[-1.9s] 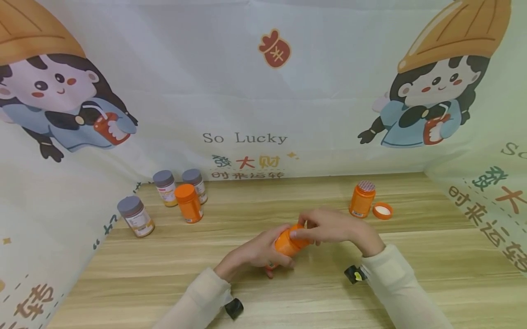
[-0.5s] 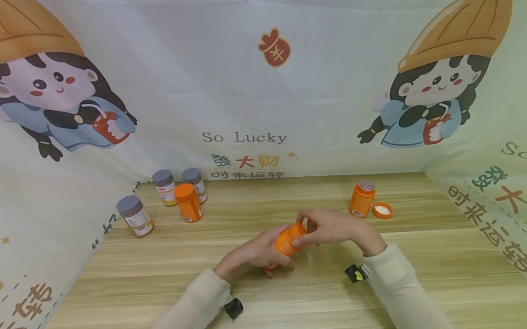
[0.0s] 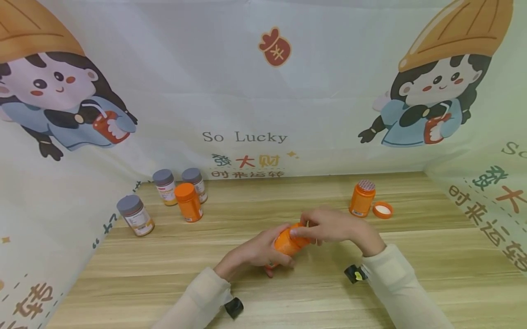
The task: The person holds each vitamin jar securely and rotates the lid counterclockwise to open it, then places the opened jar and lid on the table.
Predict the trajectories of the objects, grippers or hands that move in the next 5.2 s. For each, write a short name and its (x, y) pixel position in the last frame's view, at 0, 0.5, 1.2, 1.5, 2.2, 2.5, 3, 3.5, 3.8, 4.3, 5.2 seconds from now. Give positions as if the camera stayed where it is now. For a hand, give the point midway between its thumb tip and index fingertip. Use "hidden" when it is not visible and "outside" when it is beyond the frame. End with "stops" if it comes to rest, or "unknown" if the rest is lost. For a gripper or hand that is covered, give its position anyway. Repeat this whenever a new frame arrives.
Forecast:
orange vitamin jar: (285, 244) (285, 245) (284, 245) (284, 245) (284, 244) (284, 245) (284, 242) (286, 230) (303, 221) (356, 220) (383, 222)
orange jar lid: (299, 234) (299, 234) (299, 234) (300, 233) (301, 236) (300, 233) (308, 228) (338, 208) (365, 200) (397, 202) (406, 220)
left hand: (289, 244) (289, 245) (289, 244) (289, 245) (290, 244) (288, 245) (290, 240) (291, 228) (304, 220) (345, 213) (364, 217)
right hand: (290, 230) (288, 231) (288, 230) (289, 232) (289, 229) (286, 230) (294, 227) (320, 205) (344, 199) (374, 199) (385, 214)

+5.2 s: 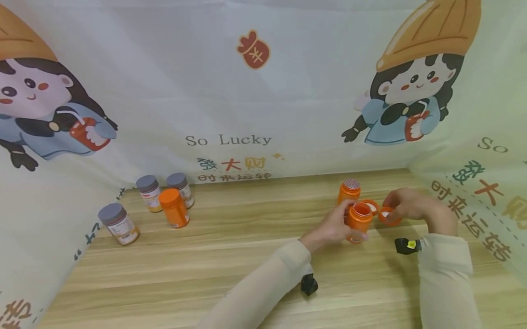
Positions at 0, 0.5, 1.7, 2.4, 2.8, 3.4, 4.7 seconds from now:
orange jar lid: (390, 217) (382, 226) stops
orange vitamin jar: (176, 212) (176, 212) hidden (178, 214) (177, 213) (179, 212) (249, 242)
orange jar lid: (170, 196) (170, 196) (170, 196) (170, 197) (169, 198) (172, 195) (257, 224)
left hand: (350, 216) (323, 217) (197, 185) (172, 192) (177, 200) (179, 194) (257, 234)
right hand: (370, 212) (366, 217) (344, 189) (305, 211) (298, 220) (296, 227) (277, 212)

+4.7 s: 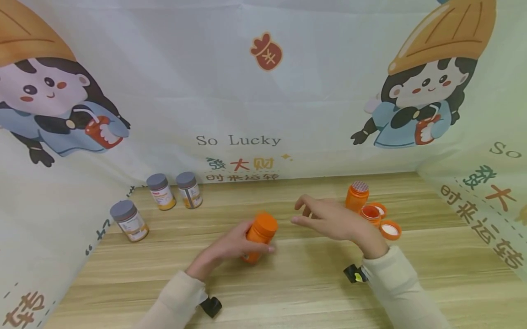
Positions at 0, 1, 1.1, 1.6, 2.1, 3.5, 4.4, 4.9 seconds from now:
orange vitamin jar: (257, 242) (270, 249) stops
orange jar lid: (266, 224) (280, 233) stops
left hand: (265, 234) (277, 243) (275, 243) (274, 242) (274, 243) stops
right hand: (285, 212) (271, 227) (273, 228) (274, 229) (272, 230) stops

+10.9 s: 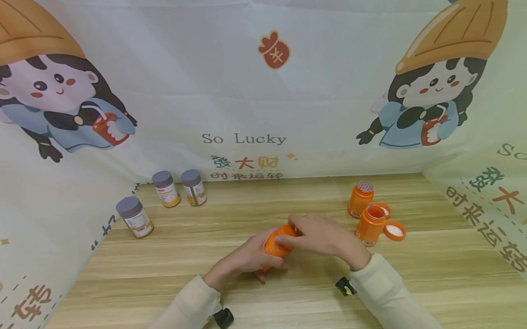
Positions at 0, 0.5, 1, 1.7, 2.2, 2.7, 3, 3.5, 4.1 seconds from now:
orange vitamin jar: (274, 249) (274, 248) (274, 248) (274, 248) (274, 247) (274, 247) (274, 247) (272, 238) (283, 213)
orange jar lid: (287, 233) (287, 232) (288, 233) (288, 233) (288, 233) (288, 233) (289, 233) (309, 208) (313, 194)
left hand: (281, 247) (281, 246) (281, 247) (281, 247) (281, 246) (281, 247) (281, 246) (279, 234) (283, 202)
right hand: (277, 233) (276, 231) (276, 232) (278, 232) (276, 231) (275, 232) (278, 232) (295, 208) (300, 191)

